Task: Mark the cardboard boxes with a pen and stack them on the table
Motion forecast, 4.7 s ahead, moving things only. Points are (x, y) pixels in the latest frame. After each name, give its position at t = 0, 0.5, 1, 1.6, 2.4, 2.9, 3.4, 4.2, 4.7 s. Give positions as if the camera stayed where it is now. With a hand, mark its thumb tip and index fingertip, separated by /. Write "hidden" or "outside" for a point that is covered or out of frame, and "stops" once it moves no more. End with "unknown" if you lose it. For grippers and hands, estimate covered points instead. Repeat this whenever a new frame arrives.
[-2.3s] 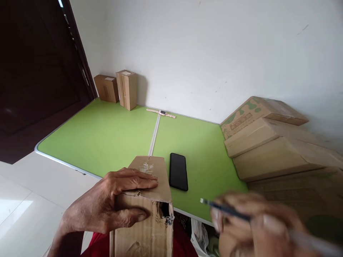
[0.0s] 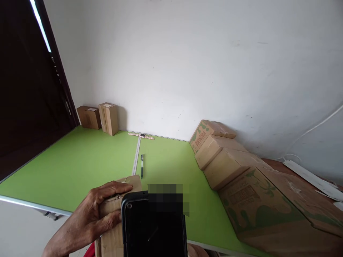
black smartphone: hidden hidden (181, 227) (159, 198) (153, 198) stops
plain cardboard box with torn corner: hidden (114, 221) (123, 224) (127, 222) (122, 224) (202, 191) (199, 156) (193, 137) (194, 136)

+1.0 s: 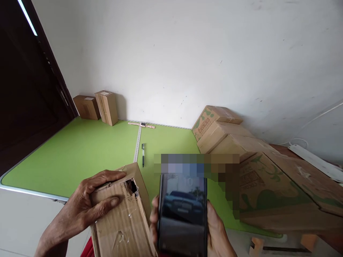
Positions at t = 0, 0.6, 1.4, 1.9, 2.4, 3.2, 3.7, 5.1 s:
black smartphone: (182, 211) (161, 184) (155, 184) stops
plain cardboard box with torn corner: (122, 214) (126, 212) (123, 211) (205, 179) (201, 143) (196, 124) stops
narrow taped cardboard box with label and round hole: (107, 108) (107, 108) (107, 108) (107, 108) (107, 108) (107, 108) (107, 108) (112, 142)
right hand: (201, 201)/(168, 193) (163, 177)/(164, 187) (147, 195)/(137, 194) (242, 174)/(202, 156) unknown

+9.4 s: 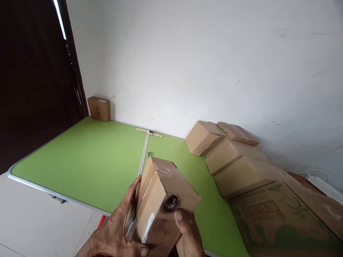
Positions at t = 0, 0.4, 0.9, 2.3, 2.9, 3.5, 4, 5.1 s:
black and clear pen: (150, 155) (150, 155) (150, 155) (150, 163) (167, 158) (172, 178) (196, 180) (179, 192)
narrow taped cardboard box with label and round hole: (163, 206) (148, 210) (150, 204) (148, 199) (143, 201) (143, 201) (145, 202) (144, 204)
left hand: outside/(135, 178) (139, 192)/(137, 161) (146, 180)/(154, 169) (145, 174)/(148, 171) (141, 181)/(143, 169) (140, 179)/(142, 168) (146, 192)/(146, 168) (147, 197)/(145, 162)
right hand: (176, 204)/(165, 180) (157, 192)/(155, 176) (152, 181)/(156, 168) (151, 164)/(147, 161) (163, 166)/(163, 169) (174, 179)/(172, 165) (187, 173)/(193, 172) (158, 185)/(154, 183)

